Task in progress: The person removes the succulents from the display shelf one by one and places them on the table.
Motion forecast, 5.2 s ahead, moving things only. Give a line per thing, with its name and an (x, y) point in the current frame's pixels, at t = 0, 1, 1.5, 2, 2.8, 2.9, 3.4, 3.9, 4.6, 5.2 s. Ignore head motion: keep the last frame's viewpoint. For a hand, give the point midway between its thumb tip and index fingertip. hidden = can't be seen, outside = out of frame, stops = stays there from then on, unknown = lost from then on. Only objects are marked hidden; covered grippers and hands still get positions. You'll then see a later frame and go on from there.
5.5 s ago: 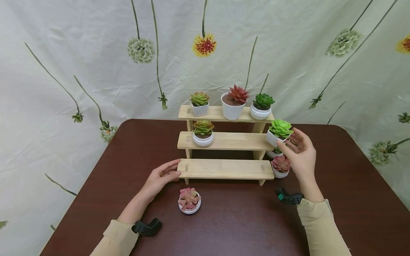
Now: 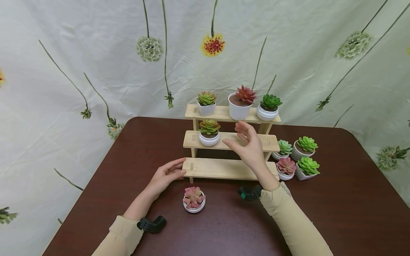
olive-green succulent in round ribbed pot: (209, 132) (209, 132) (211, 133) (213, 143) (219, 169) (220, 172) (220, 184) (219, 191) stops
right hand: (224, 130) (204, 133) (204, 135) (206, 144) (213, 170) (213, 173) (213, 185) (212, 191) (211, 193) (219, 184)

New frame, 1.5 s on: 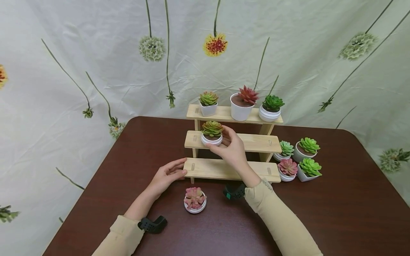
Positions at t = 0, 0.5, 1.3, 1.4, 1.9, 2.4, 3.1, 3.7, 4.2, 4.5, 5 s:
olive-green succulent in round ribbed pot: (212, 134) (215, 143) (221, 169) (221, 173) (222, 185) (220, 192) stops
right hand: (206, 135) (208, 144) (214, 170) (214, 174) (214, 186) (213, 192) (213, 194) (220, 184) (236, 157) (245, 142) (265, 123)

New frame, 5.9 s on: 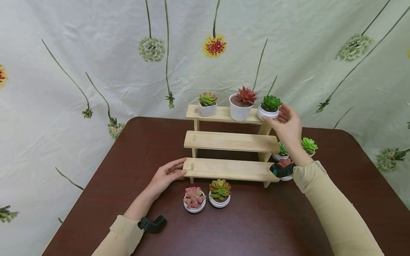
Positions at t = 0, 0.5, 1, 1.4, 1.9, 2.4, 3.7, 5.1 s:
dark green succulent in round ribbed pot: (270, 109) (272, 108) (290, 111) (310, 115) (327, 126) (335, 139) (327, 151) (327, 152)
right hand: (264, 110) (263, 111) (281, 113) (298, 119) (314, 128) (323, 140) (318, 151) (294, 113)

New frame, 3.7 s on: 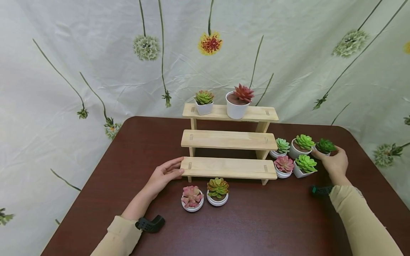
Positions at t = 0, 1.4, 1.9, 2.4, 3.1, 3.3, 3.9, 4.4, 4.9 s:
red succulent in large white pot: (238, 103) (238, 103) (238, 103) (238, 103) (239, 103) (239, 103) (244, 111) (247, 122) (247, 141)
right hand: (316, 148) (291, 111) (263, 106) (244, 105) (233, 102) (232, 103) (235, 111) (239, 123) (240, 142)

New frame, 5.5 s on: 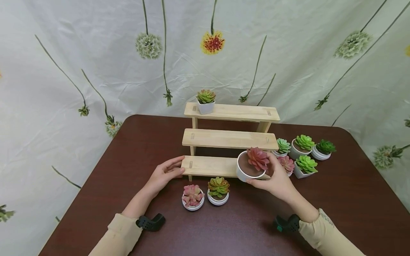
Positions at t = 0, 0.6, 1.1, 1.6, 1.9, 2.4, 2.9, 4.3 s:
red succulent in large white pot: (252, 166) (247, 185) (245, 190) stops
right hand: (244, 166) (238, 186) (236, 192) (238, 189) (240, 181) (237, 161) (230, 134) (206, 104)

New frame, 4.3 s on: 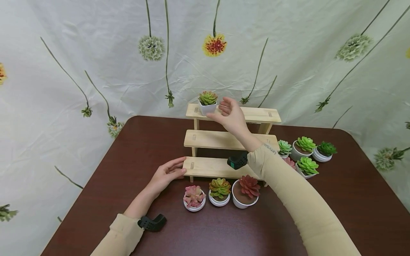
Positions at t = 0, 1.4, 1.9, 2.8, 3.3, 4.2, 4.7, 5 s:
yellow-green succulent in angular white pot: (208, 103) (210, 103) (223, 104) (259, 118) (284, 128) (322, 149) (333, 159) (332, 164)
right hand: (208, 105) (200, 102) (212, 104) (248, 117) (274, 127) (312, 149) (323, 158) (321, 162)

